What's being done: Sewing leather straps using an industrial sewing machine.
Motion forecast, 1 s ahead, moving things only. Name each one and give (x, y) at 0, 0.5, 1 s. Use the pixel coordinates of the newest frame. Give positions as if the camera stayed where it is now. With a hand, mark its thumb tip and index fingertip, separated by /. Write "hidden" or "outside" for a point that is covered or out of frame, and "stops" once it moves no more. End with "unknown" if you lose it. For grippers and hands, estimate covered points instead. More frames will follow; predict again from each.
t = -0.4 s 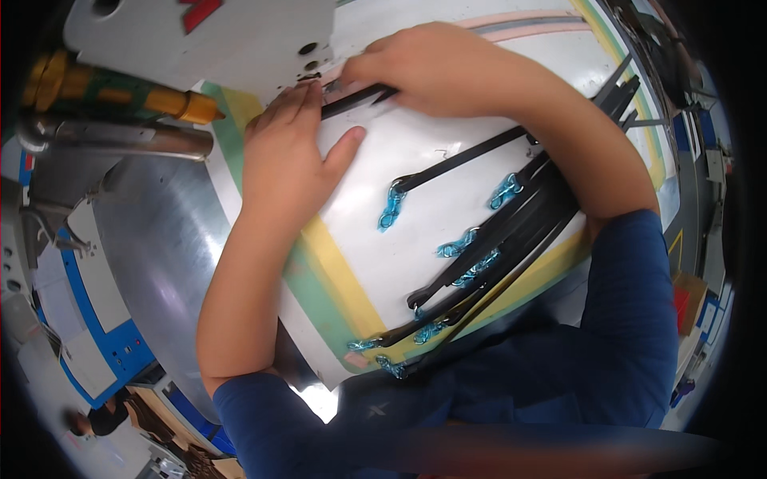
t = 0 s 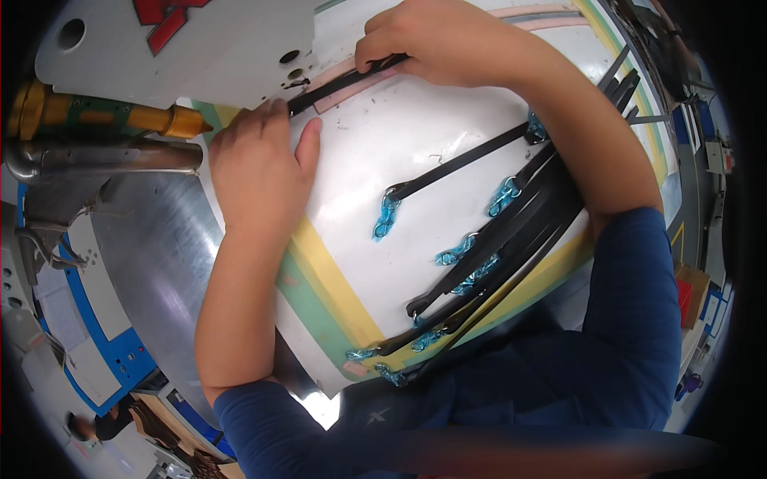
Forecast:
left hand: (301, 128)/(273, 101) (295, 118)/(303, 100) (295, 120)/(311, 99)
right hand: (398, 62)/(375, 65) (405, 51)/(387, 56) (390, 64)/(362, 73)

